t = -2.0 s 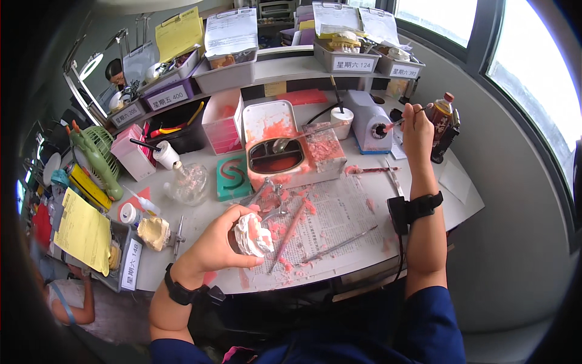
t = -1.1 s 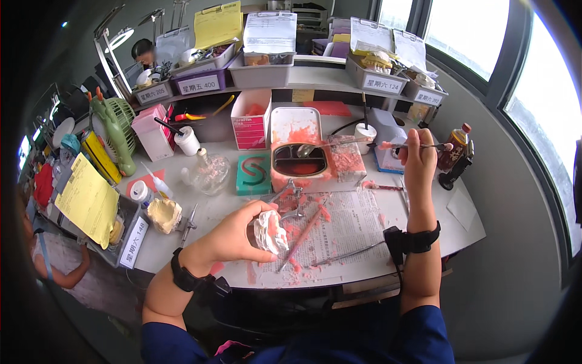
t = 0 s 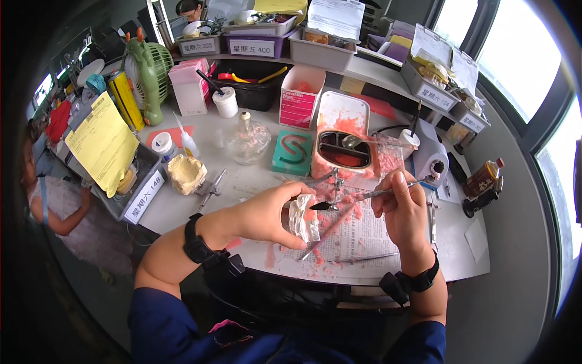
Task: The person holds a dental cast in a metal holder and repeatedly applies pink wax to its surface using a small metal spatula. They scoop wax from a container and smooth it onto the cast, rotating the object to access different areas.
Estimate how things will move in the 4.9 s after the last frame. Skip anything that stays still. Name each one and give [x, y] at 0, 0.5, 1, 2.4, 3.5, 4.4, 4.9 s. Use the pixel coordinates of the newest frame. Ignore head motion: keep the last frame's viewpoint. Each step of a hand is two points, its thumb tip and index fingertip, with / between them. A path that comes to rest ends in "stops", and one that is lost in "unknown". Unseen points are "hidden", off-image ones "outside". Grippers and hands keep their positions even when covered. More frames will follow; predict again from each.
metal wax spatula: [371, 194] [371, 192] [371, 195] [377, 197] [381, 204] [456, 168] [459, 170]
right hand: [401, 172]/[384, 188] [400, 171]/[384, 188] [399, 176]/[383, 189] [399, 184]/[388, 194] [399, 197]/[388, 202] [470, 155]/[458, 164] [463, 157]/[457, 168]

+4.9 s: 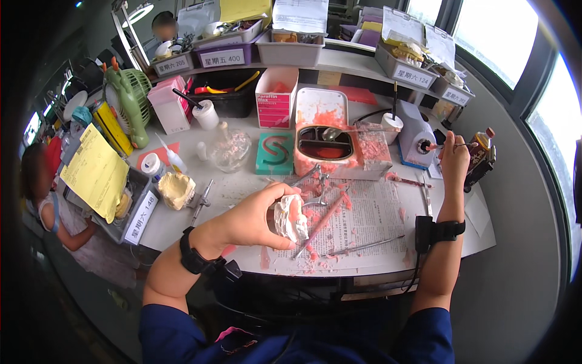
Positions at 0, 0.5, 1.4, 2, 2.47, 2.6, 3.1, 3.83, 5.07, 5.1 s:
metal wax spatula: [447, 147] [446, 146] [368, 181] [381, 155] [358, 177] [356, 179] [358, 176] [380, 154] [357, 178] [357, 178]
right hand: [449, 132]/[446, 145] [456, 131]/[443, 143] [383, 167]/[372, 182] [386, 143]/[375, 150] [384, 155]/[367, 171] [379, 158]/[362, 174] [379, 157]/[363, 172] [389, 145]/[374, 151] [372, 161]/[355, 177] [372, 161]/[354, 178]

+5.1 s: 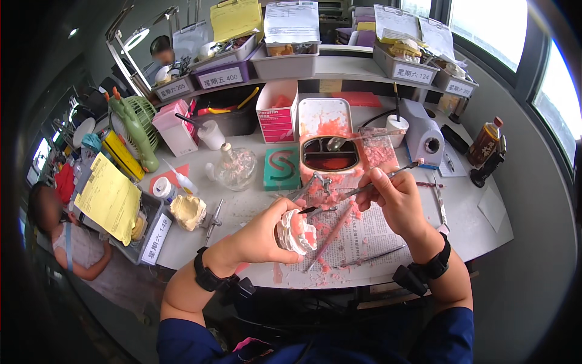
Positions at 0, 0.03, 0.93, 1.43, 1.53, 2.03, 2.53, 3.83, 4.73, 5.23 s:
metal wax spatula: [362, 187] [362, 187] [390, 161] [384, 165] [383, 165] [388, 165] [373, 184] [363, 186] [381, 162] [362, 187]
left hand: [299, 260]/[306, 210] [299, 260]/[305, 210] [299, 263]/[304, 218] [299, 266]/[307, 218] [300, 269]/[310, 220] [300, 268]/[313, 226] [306, 260]/[307, 212] stops
right hand: [375, 169]/[360, 187] [376, 169]/[359, 187] [407, 149]/[388, 156] [394, 156]/[383, 166] [394, 156]/[382, 166] [394, 156]/[383, 165] [404, 167]/[385, 182] [392, 168]/[374, 182] [392, 153]/[380, 160] [388, 168]/[369, 181]

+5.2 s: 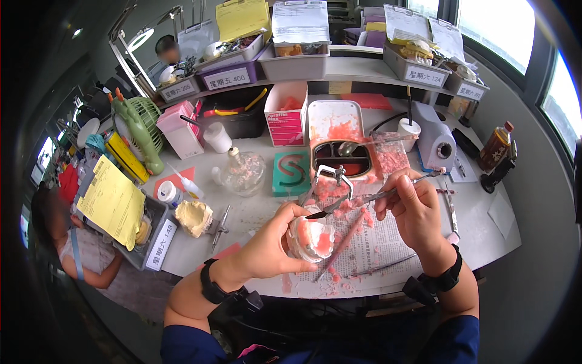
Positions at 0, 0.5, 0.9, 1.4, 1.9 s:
metal wax spatula: [376, 196] [375, 197] [374, 195] [408, 177] [417, 165]
right hand: [404, 176]/[384, 190] [397, 176]/[379, 192] [406, 171]/[388, 186] [441, 158]/[424, 168] [426, 153]/[411, 164]

